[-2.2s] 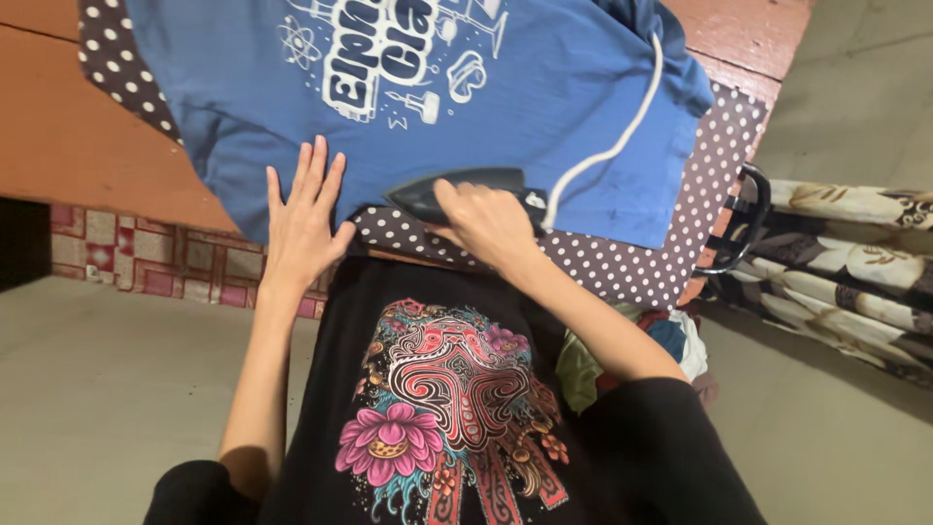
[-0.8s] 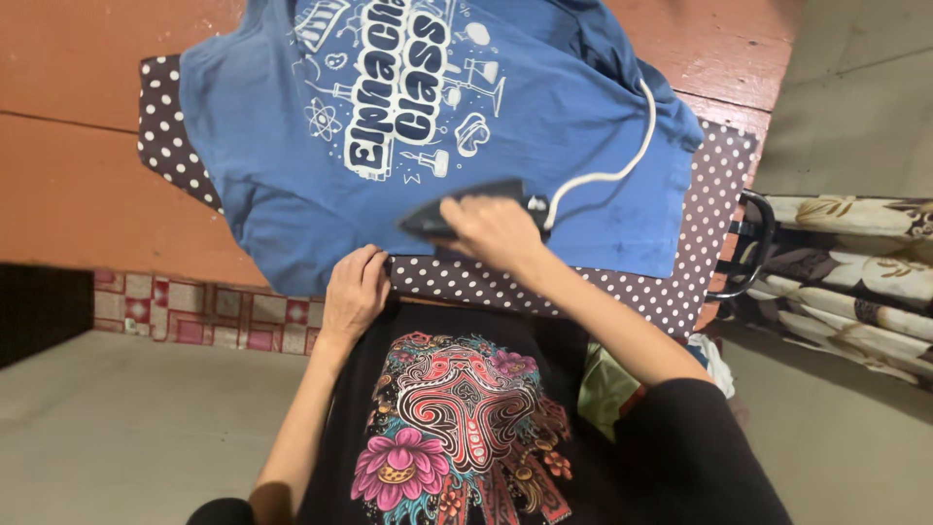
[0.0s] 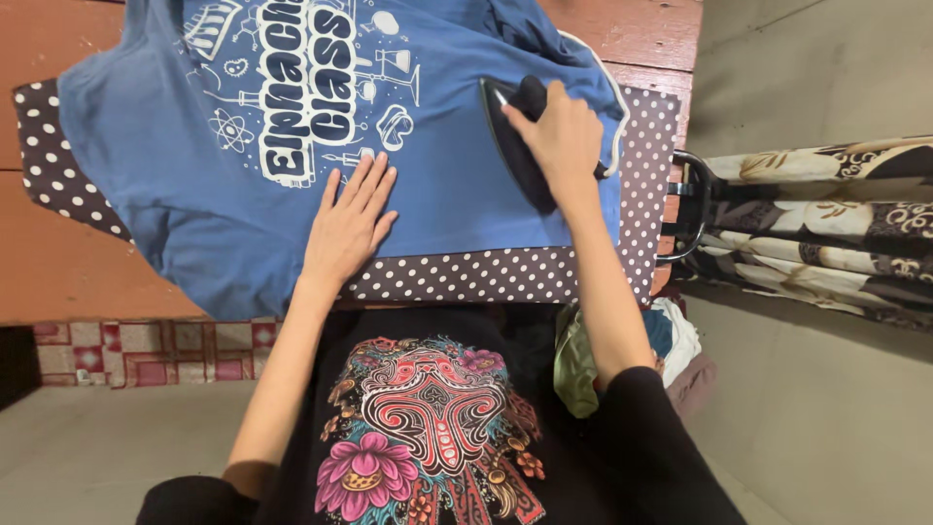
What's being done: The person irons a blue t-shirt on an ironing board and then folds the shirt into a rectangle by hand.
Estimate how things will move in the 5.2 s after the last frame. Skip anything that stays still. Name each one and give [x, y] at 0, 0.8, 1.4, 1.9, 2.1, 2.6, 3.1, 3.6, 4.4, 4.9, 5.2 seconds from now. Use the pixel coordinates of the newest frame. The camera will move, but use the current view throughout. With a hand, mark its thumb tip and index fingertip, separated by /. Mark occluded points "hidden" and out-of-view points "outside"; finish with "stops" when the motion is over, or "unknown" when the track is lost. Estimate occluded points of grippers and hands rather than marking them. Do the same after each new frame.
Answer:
black iron with white cord: [528, 139] [439, 133] [509, 147] [412, 165] [404, 207] [342, 206] [233, 163] [166, 151] [216, 170] [190, 170] [115, 131]
left hand: [396, 216]/[392, 169] [339, 187]/[306, 149] [315, 195]/[278, 158] [195, 188]/[141, 183] [171, 188]/[153, 189] [134, 197]/[130, 201] [138, 202]/[129, 205] [183, 221]/[165, 227] [73, 98]/[47, 90] [86, 179]/[85, 183] [97, 191]/[82, 190]
right hand: [498, 113]/[545, 106] [403, 137]/[443, 107] [477, 143]/[521, 129] [376, 184]/[408, 154] [371, 237]/[398, 203] [307, 224]/[333, 197] [196, 186]/[222, 154] [133, 183]/[154, 146] [168, 186]/[201, 154] [140, 191]/[172, 157] [75, 154]/[107, 121]

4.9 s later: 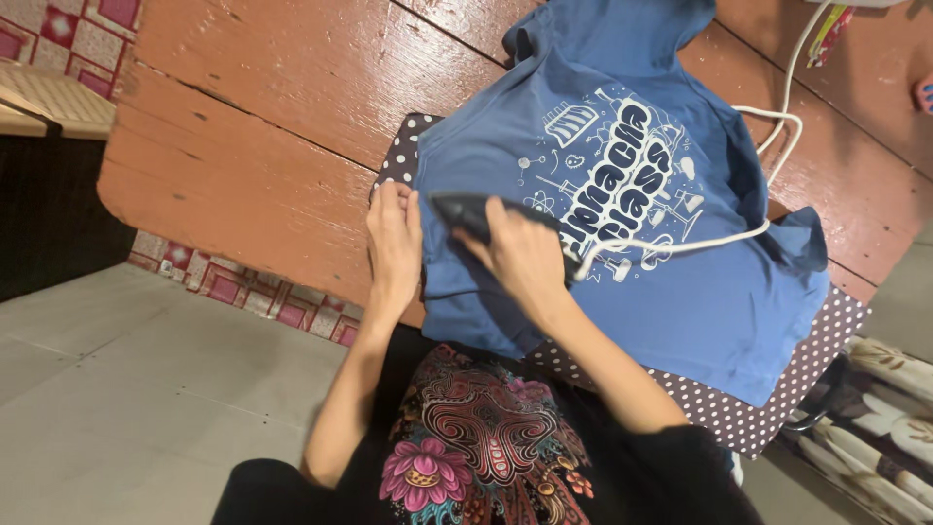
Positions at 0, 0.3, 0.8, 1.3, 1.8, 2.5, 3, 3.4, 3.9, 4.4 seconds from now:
black iron with white cord: [503, 230] [470, 177] [532, 249] [565, 297] [691, 340] [820, 361] [867, 367] [807, 404] [730, 374] [818, 398]
left hand: [415, 194]/[409, 195] [415, 206]/[404, 199] [424, 216]/[421, 199] [461, 198]/[458, 153] [562, 262]/[559, 213] [649, 369]/[678, 329] [641, 367]/[674, 336] [638, 363]/[668, 330] [563, 329]/[601, 315] [614, 350]/[641, 331]
right hand: [455, 227]/[495, 213] [428, 178]/[469, 168] [490, 257]/[529, 243] [527, 302]/[565, 293] [659, 326]/[697, 332] [798, 351]/[833, 360] [854, 344]/[886, 355] [772, 396]/[803, 402] [687, 389]/[720, 377] [786, 373]/[820, 392]

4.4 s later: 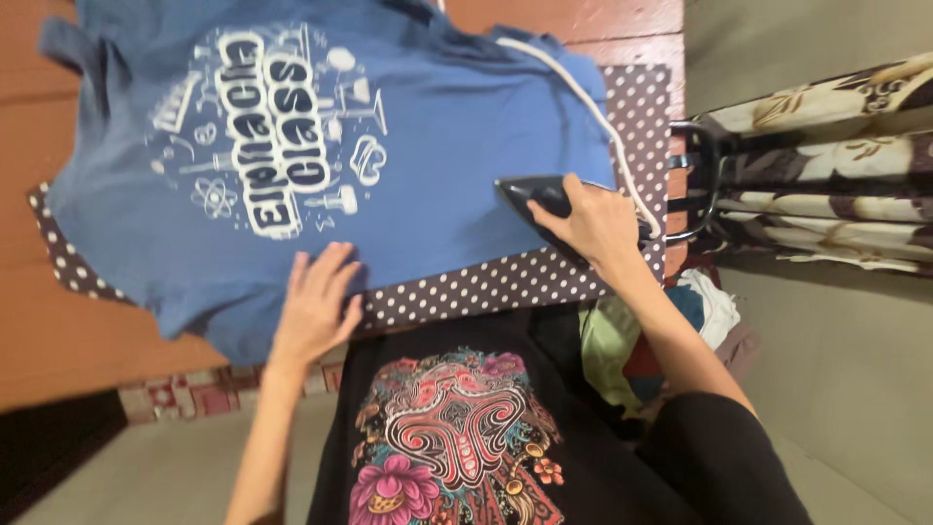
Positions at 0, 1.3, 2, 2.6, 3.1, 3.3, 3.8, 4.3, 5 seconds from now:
black iron with white cord: [566, 209] [448, 120] [384, 124] [391, 119] [454, 160] [532, 93] [548, 168] outside outside
left hand: [356, 295]/[361, 262] [467, 266]/[483, 231] [458, 271]/[476, 241] [455, 274]/[472, 245] [385, 221]/[383, 201] [383, 198]/[366, 151] [375, 194]/[360, 150] [372, 197]/[356, 153] [233, 262]/[162, 284]
right hand: [523, 206]/[565, 201] [420, 173]/[448, 141] [370, 187]/[382, 145] [370, 159]/[401, 122] [430, 210]/[451, 168] [491, 122]/[537, 94] [498, 212]/[535, 184] outside [651, 23]/[669, 18]

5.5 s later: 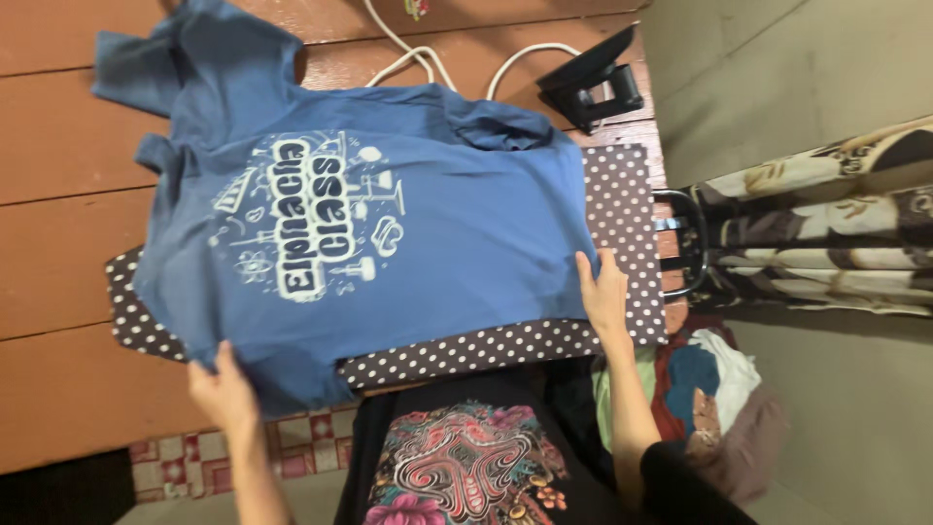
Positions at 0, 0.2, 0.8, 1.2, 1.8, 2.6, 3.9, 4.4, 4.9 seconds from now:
black iron with white cord: [590, 82] [590, 82] [590, 82] [590, 82] [590, 82] [590, 82] [565, 91] [534, 216] [492, 242]
blue printed t-shirt: [357, 226] [356, 249] [383, 261] [378, 267] [373, 265] [371, 254] [380, 252] stops
left hand: [227, 341]/[211, 343] [226, 364]/[209, 365] [207, 329]/[149, 334] [162, 285]/[147, 287] [163, 211]/[137, 227] [143, 179]/[124, 174] [437, 232]/[433, 195] [414, 226]/[408, 191] [360, 218]/[343, 185]
right hand: [580, 254]/[592, 255] [589, 284]/[604, 282] [595, 247]/[612, 244] [593, 232]/[615, 228] [585, 119]/[599, 123] [571, 133]/[591, 108] [556, 142]/[571, 120] [489, 223]/[523, 204] [448, 251]/[480, 230]

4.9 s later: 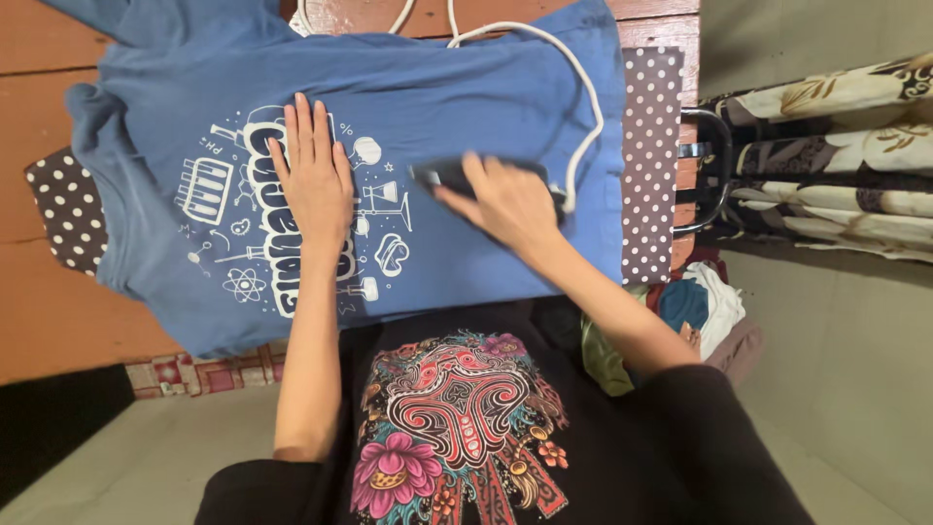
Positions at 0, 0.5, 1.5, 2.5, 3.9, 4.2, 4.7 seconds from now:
black iron with white cord: [488, 187] [444, 217] [589, 143] [588, 254] [640, 116] [644, 102] [557, 91]
left hand: [337, 145]/[316, 102] [337, 145]/[316, 101] [474, 210]/[473, 161] [454, 189]/[460, 149] [522, 280]/[544, 246] [499, 234]/[508, 192] [334, 153]/[300, 111]
right hand: [438, 190]/[477, 168] [407, 207]/[447, 191] [544, 120]/[588, 116] [523, 256]/[560, 244] [578, 109]/[626, 98] [599, 78]/[646, 81] [506, 102]/[551, 81]

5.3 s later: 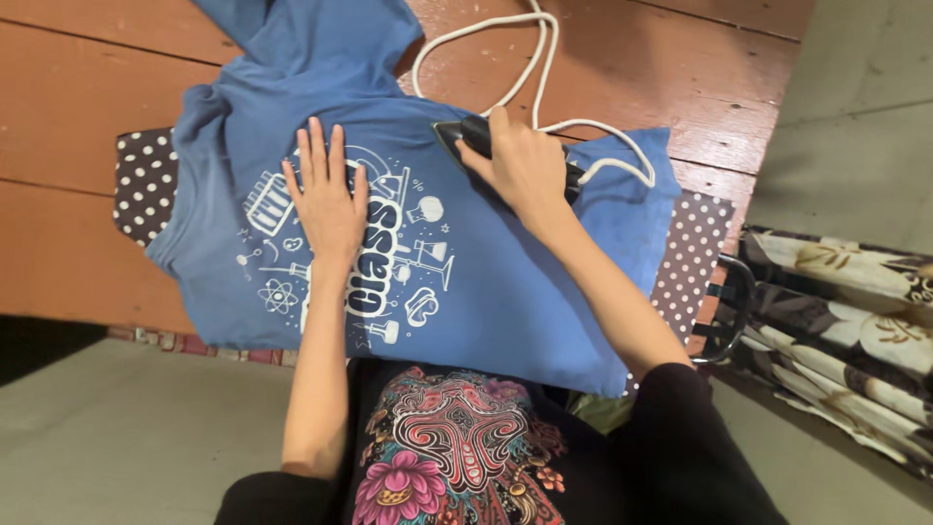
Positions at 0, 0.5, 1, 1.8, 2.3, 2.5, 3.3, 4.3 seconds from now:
black iron with white cord: [503, 156] [487, 195] [492, 251] [521, 194] [591, 228] [691, 190] [760, 91] [733, 89]
left hand: [362, 169]/[335, 126] [337, 173]/[301, 131] [318, 174]/[286, 130] [312, 172]/[281, 132] [481, 202]/[476, 157] [529, 230]/[530, 180] [528, 226]/[528, 178] [320, 212]/[283, 170]
right hand: [462, 151]/[503, 139] [439, 194]/[482, 182] [448, 268]/[481, 244] [485, 187]/[527, 175] [560, 222]/[605, 220] [672, 153]/[713, 173] [751, 82]/[782, 68] [602, 230]/[625, 197]

